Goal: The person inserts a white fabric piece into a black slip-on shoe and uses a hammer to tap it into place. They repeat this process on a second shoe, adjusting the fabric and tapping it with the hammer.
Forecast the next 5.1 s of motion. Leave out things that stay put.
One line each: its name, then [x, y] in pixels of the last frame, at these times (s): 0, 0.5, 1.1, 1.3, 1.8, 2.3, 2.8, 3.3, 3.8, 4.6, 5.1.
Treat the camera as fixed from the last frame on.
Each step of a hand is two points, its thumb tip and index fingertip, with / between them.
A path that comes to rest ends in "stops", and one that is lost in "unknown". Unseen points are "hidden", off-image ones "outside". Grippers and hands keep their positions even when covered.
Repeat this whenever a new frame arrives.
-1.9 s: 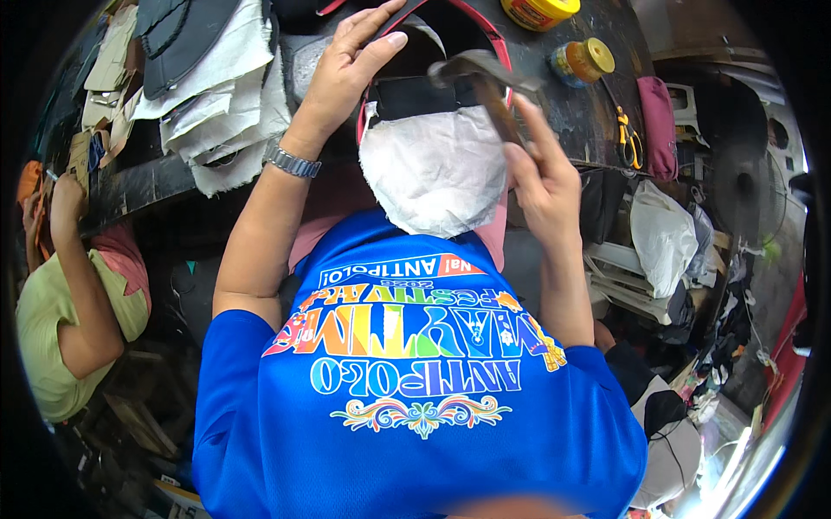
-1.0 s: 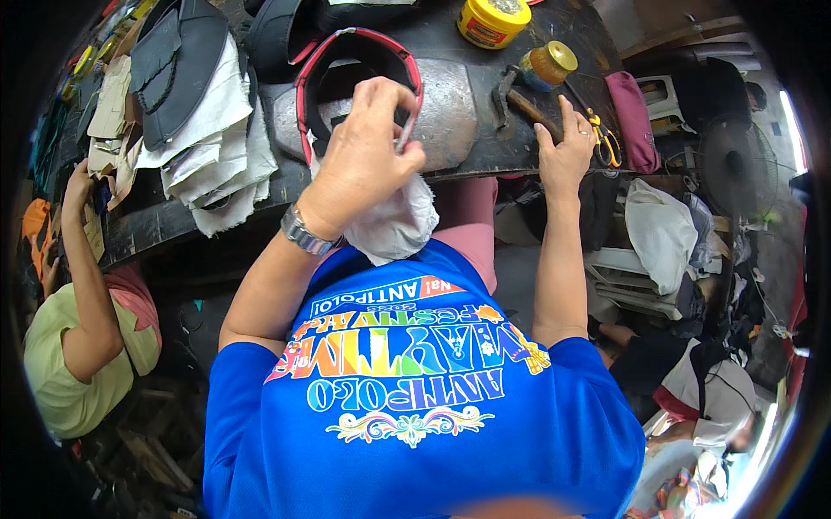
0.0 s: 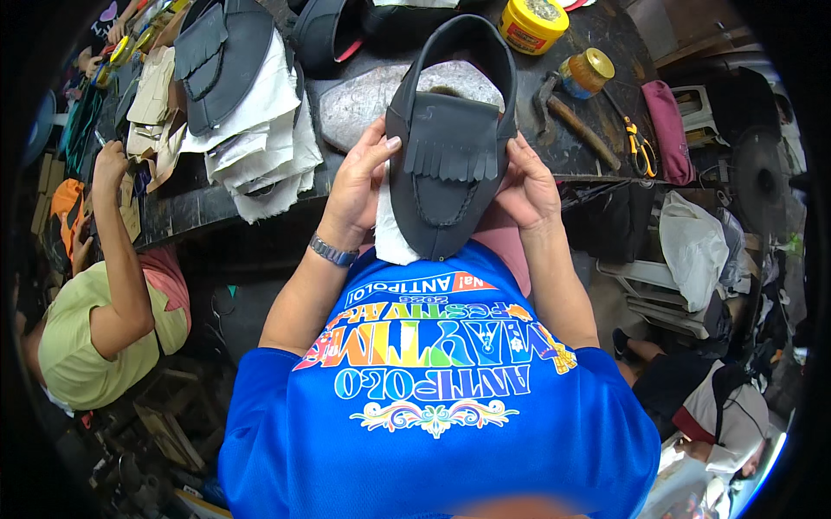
black fringed shoe upper with white lining: [448, 143] [444, 122] [216, 17] [226, 18] [225, 47] [219, 46] [213, 52] stops
black fringed shoe upper with white lining: hidden outside outside outside outside outside outside outside outside [404, 105] [407, 104]
small glue jar with gold lid: [587, 73] [587, 73] [587, 73] [587, 73] [587, 73] [587, 73] [605, 79] stops
left hand: [393, 141]/[402, 112] [392, 148]/[376, 95] [173, 61]/[147, 40] [190, 53]/[184, 43] [199, 97]/[191, 84] [185, 107]/[174, 90] [417, 149]/[424, 111] [450, 167]/[443, 117] [450, 167]/[444, 118] [365, 104]/[326, 84] [367, 112]/[324, 82]
right hand: [512, 141]/[493, 114] [499, 107]/[489, 90] outside outside [221, 74]/[269, 3] [412, 42]/outside [602, 75]/[623, 49] outside outside [561, 29]/[568, 32] [541, 13]/[559, 10]

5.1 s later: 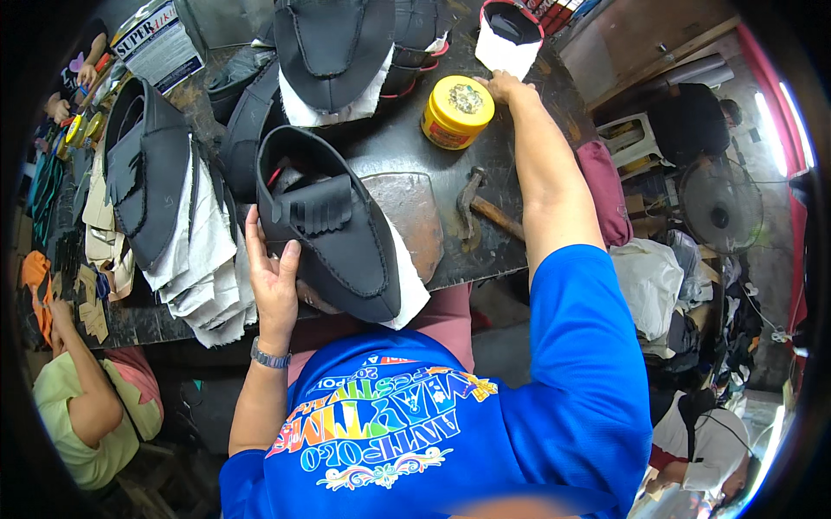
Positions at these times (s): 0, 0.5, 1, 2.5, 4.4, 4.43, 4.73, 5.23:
black fringed shoe upper with white lining: [332, 227] [340, 217] [352, 233] [353, 247] [369, 250] [368, 251] [361, 258] [360, 261]
red-trimmed shoe upper with white lining: [509, 39] [524, 76] [515, 121] stops
left hand: [295, 241]/[254, 204] [301, 232]/[267, 193] [315, 236]/[289, 191] [336, 194]/[332, 186] [318, 242]/[318, 212] [328, 244]/[332, 218] [355, 239]/[375, 208] [384, 226]/[359, 208]
right hand: [473, 81]/[493, 73] [500, 113]/[517, 119] [381, 235]/[376, 211] [427, 247]/[432, 215] [403, 262]/[403, 224] [400, 263]/[397, 226] [399, 254]/[390, 235] [390, 271]/[383, 265]

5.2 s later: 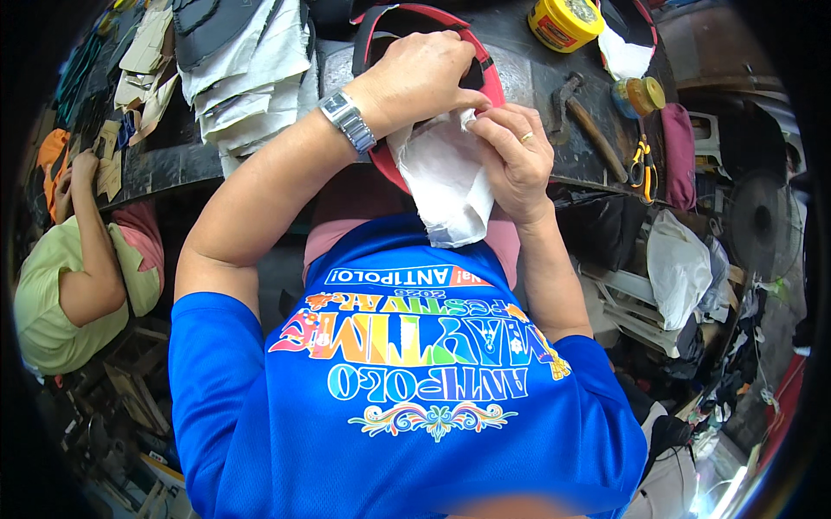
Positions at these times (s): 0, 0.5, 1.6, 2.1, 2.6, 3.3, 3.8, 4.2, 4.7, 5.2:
left hand: [477, 91]/[453, 68] [454, 75]/[443, 68] [454, 85]/[444, 74] [453, 87]/[439, 83] [456, 92]/[445, 85] [452, 95]/[446, 86] [458, 97]/[453, 93] [457, 107]/[459, 100] [456, 111]/[455, 104] [461, 95]/[467, 88]
right hand: [474, 137]/[473, 123] [484, 123]/[487, 111] [471, 114]/[478, 102] [475, 93]/[494, 87] [483, 84]/[500, 80] [485, 92]/[477, 79] [488, 94]/[479, 83] [495, 102]/[485, 89] [501, 128]/[486, 97] [584, 135]/[594, 110]

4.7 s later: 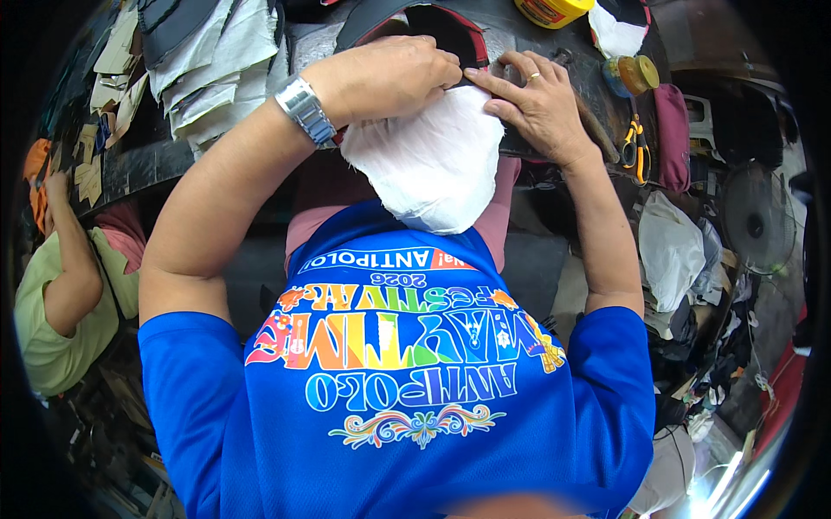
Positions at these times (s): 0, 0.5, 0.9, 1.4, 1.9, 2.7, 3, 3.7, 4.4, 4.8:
wooden-handled hammer: [593, 125] [572, 98] [574, 93] [544, 94] [499, 96] [554, 87] [566, 109] [570, 121] stops
black fringed shoe upper with white lining: [422, 110] [423, 104] [419, 107] [415, 105] [420, 106] [422, 107] [411, 104] [449, 85] [455, 82] [451, 78]
left hand: [436, 90]/[435, 82] [442, 73]/[448, 66] [442, 82]/[456, 51] [421, 94]/[441, 38] [422, 92]/[444, 38] [430, 90]/[446, 38] [384, 76]/[403, 29] [393, 94]/[417, 72] [411, 109]/[414, 78] [414, 100]/[400, 88]
right hand: [485, 107]/[468, 75] [574, 114]/[584, 88] [558, 122]/[566, 85] [521, 115]/[529, 76] [503, 116]/[507, 84] [547, 119]/[559, 92] [555, 108]/[589, 80] [459, 121]/[450, 63] [436, 104]/[444, 95] [412, 129]/[435, 80]

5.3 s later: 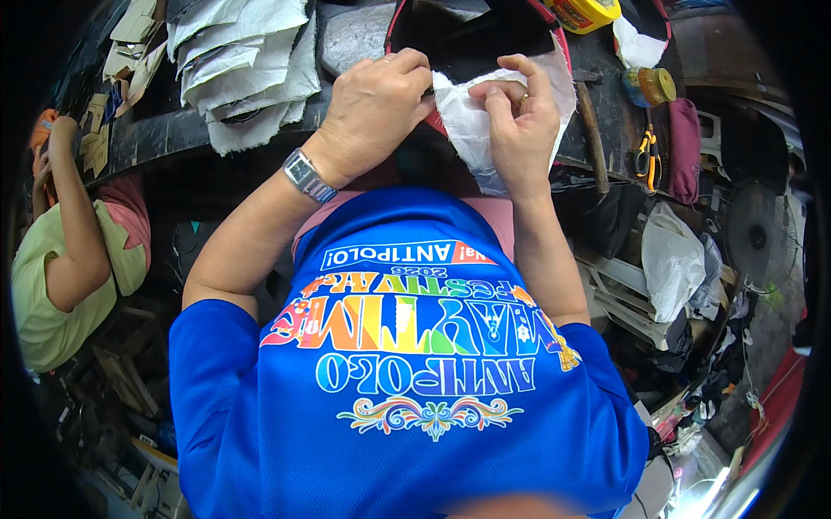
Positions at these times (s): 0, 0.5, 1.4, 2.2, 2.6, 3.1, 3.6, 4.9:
left hand: [434, 99]/[428, 82] [421, 65]/[420, 51] [424, 65]/[419, 55] [438, 70]/[428, 61] [436, 75]/[433, 66] [436, 98]/[442, 68] [440, 114]/[441, 69] [432, 104]/[434, 90]
right hand: [486, 90]/[497, 61] [440, 113]/[469, 76] [438, 121]/[462, 81] [473, 87]/[477, 78] [434, 118]/[442, 97] [417, 155]/[419, 115] [489, 98]/[490, 64] [473, 89]/[464, 73]

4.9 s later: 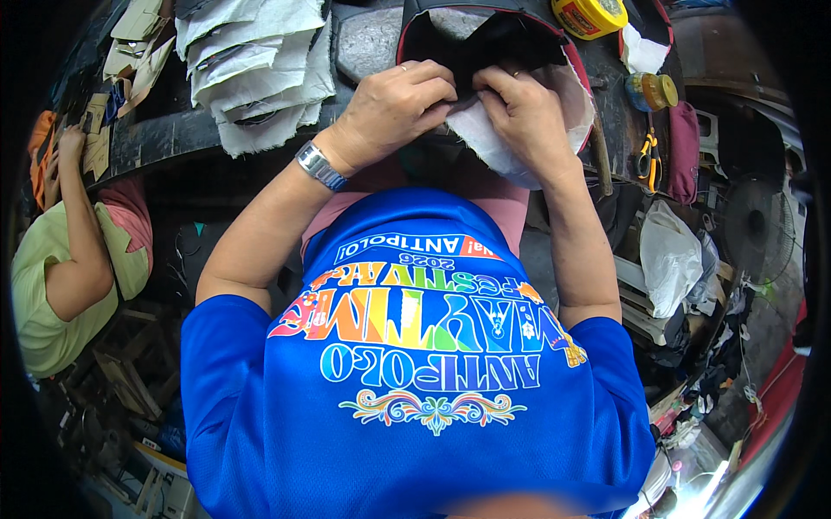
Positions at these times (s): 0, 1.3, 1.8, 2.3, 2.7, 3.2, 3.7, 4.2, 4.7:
wooden-handled hammer: [600, 145] [600, 145] [600, 145] [603, 121] [668, 122] [499, 140] [564, 115] [585, 131] [606, 148]
black fringed shoe upper with white lining: [496, 75] [501, 71] [507, 68] [505, 72] [500, 63] [498, 63] [491, 65] [477, 68] [478, 98]
left hand: [445, 109]/[448, 94] [433, 142]/[459, 111] [458, 8]/outside [455, 24]/outside [444, 15]/outside [451, 20]/outside [438, 17]/outside [396, 6]/outside [455, 58]/outside
right hand: [485, 93]/[477, 78] [480, 136]/[477, 97] [467, 171]/[467, 109] [596, 136]/[605, 113] [637, 146]/[667, 112] [499, 170]/[501, 134] [560, 148]/[571, 114] [529, 146]/[566, 97] [543, 62]/[516, 60]

